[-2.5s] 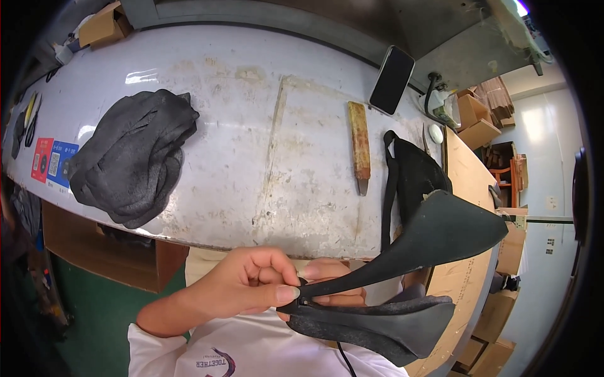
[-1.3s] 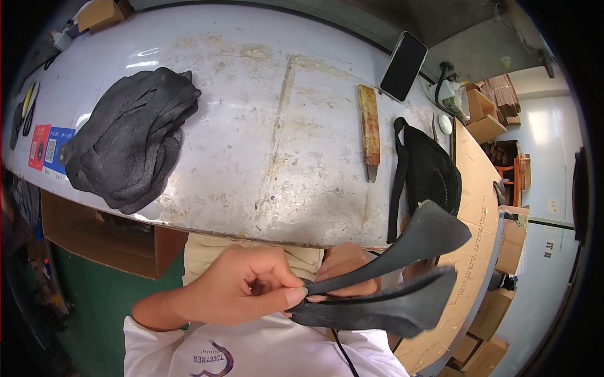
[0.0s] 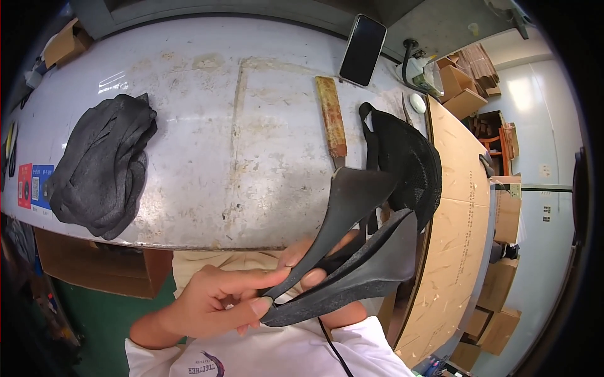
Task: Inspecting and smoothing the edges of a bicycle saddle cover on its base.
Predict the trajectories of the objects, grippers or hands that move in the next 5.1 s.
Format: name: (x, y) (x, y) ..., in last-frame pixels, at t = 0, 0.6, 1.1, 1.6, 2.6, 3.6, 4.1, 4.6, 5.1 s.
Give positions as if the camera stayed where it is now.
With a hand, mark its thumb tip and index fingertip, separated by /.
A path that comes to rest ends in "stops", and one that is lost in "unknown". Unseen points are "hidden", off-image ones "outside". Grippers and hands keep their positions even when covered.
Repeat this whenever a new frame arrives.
black bicycle saddle with cover: (354, 254) (299, 258) (311, 258) (306, 247) (285, 293) (280, 310) (272, 311) (284, 300) (277, 246)
left hand: (263, 306)/(282, 269) (269, 233)/(256, 180) (271, 241)/(257, 187) (264, 234)/(244, 180) (256, 279)/(265, 219) (275, 308)/(297, 252) (273, 304)/(278, 281) (272, 304)/(284, 283) (248, 272)/(207, 199)
right hand: (299, 277)/(304, 256) (237, 303)/(244, 277) (233, 284)/(248, 255) (266, 284)/(277, 258) (297, 274)/(315, 271) (282, 300)/(292, 287) (287, 325)/(292, 300) (288, 328)/(314, 259) (326, 264)/(334, 224)

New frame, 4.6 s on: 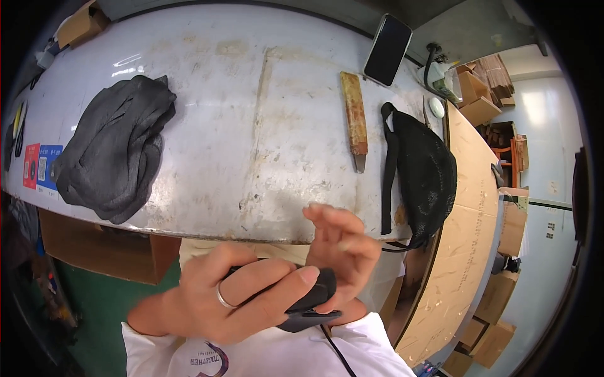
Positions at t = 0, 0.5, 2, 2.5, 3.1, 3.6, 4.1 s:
black bicycle saddle with cover: (300, 297) (297, 241) (297, 276) (306, 297) (303, 300) (306, 300) (308, 288)
left hand: (286, 299)/(303, 279) (264, 266)/(231, 188) (251, 293)/(273, 229) (288, 308)/(321, 261) (286, 306)/(316, 279) (292, 305)/(319, 271) (271, 300)/(296, 259)
right hand: (302, 325)/(334, 256) (344, 262)/(353, 222) (310, 263)/(307, 253) (323, 285)/(310, 273) (311, 269)/(311, 268) (304, 288)/(306, 275) (287, 302)/(288, 272)

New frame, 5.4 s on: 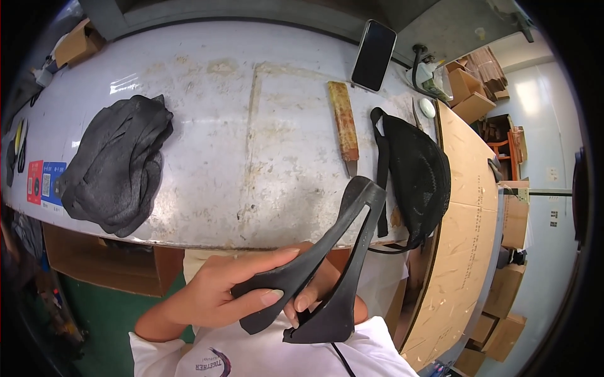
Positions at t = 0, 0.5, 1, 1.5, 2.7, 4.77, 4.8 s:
black bicycle saddle with cover: (321, 273) (324, 279) (327, 280) (305, 244) (296, 216) (289, 188) (289, 188)
left hand: (273, 297)/(292, 257) (274, 302)/(297, 265) (275, 310)/(297, 264) (271, 270)/(262, 210) (266, 251)/(249, 196) (260, 243)/(189, 172) (259, 239)/(186, 170)
right hand: (299, 310)/(279, 294) (342, 285)/(274, 292) (307, 312)/(275, 283) (287, 307)/(271, 242) (302, 285)/(279, 290) (304, 248)/(318, 230) (299, 250)/(314, 232)

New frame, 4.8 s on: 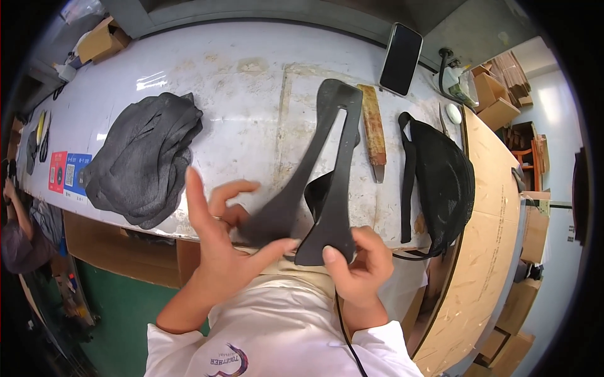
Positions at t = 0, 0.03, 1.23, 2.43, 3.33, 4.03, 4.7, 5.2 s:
black bicycle saddle with cover: (316, 188) (316, 188) (222, 236) (227, 246) (285, 263) (231, 250) (217, 271) (214, 283)
left hand: (285, 242)/(218, 168) (284, 237)/(215, 167) (272, 317)/(289, 235) (292, 305)/(307, 279) (294, 297)/(304, 285) (276, 278)/(303, 268) (194, 204)/(254, 208) (155, 255)/(232, 203)
right hand: (327, 249)/(343, 231) (322, 250)/(338, 233) (281, 284)/(292, 278) (297, 255)/(294, 261) (324, 258)/(325, 260) (382, 252)/(308, 247) (282, 268)/(293, 276) (304, 223)/(314, 230)

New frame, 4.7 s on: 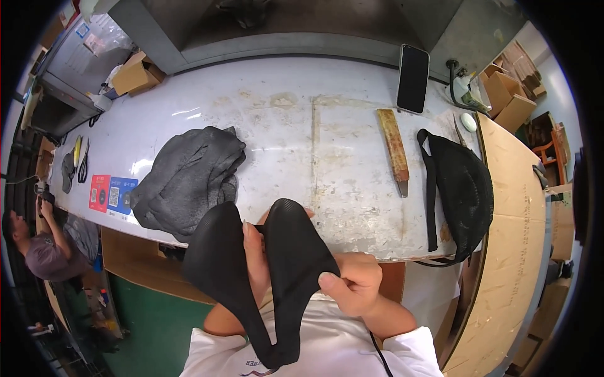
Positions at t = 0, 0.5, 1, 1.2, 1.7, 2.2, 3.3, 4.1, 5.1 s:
black bicycle saddle with cover: (264, 278) (263, 285) (272, 294) (289, 278) (284, 294) (291, 291) (298, 272) (260, 209) (264, 214)
left hand: (246, 221)/(296, 225) (214, 262)/(279, 219) (399, 265)/(395, 232) (319, 260)/(329, 232) (260, 271)/(300, 229) (303, 277)/(310, 239) (275, 242)/(305, 229) (299, 261)/(298, 224) (279, 256)/(287, 229)
right hand: (321, 275)/(330, 283) (339, 234)/(347, 240) (335, 236)/(307, 240) (342, 237)/(328, 230) (311, 245)/(318, 245) (325, 238)/(326, 245) (337, 273)/(332, 297) (355, 258)/(348, 244) (339, 281)/(351, 231)

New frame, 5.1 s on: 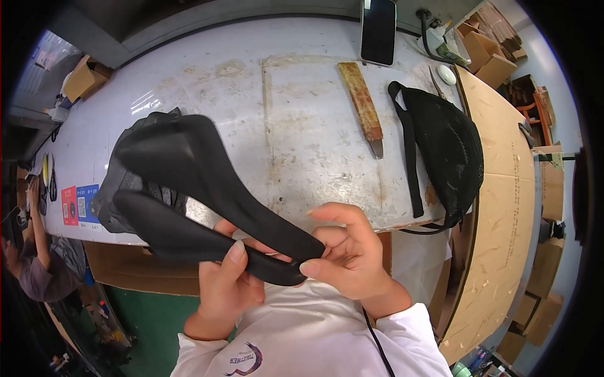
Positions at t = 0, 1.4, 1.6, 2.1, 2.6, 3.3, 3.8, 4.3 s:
black bicycle saddle with cover: (203, 203) (288, 281) (292, 273) (310, 272) (326, 274) outside stops
black bicycle saddle with cover: outside outside outside outside outside outside outside (273, 255)
left hand: (234, 247)/(244, 213) (298, 247)/(290, 232) (290, 233)/(297, 229) (302, 216)/(310, 218) (322, 215)/(326, 217) (215, 10)/outside (177, 9)/outside (294, 240)/(292, 220)
right hand: (308, 268)/(315, 208) (298, 224)/(311, 185) (309, 226)/(319, 237) (326, 209)/(332, 235) (339, 210)/(332, 224) (375, 202)/(371, 203) (371, 200)/(369, 201) (334, 200)/(332, 193)

